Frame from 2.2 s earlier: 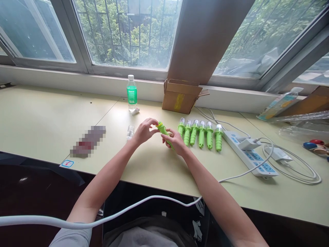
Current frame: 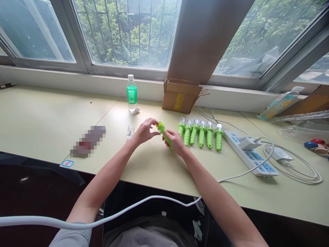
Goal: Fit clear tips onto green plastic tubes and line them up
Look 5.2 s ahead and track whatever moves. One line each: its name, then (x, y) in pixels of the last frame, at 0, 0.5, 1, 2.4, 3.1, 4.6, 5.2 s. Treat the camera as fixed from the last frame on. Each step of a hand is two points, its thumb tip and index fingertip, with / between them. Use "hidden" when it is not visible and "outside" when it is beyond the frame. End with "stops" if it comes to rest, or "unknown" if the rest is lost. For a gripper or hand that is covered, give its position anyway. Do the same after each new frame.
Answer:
right hand: (165, 131)/(164, 138) (164, 132)/(162, 134) (161, 135)/(163, 133) (163, 133)/(160, 131) (165, 132)/(162, 134) stops

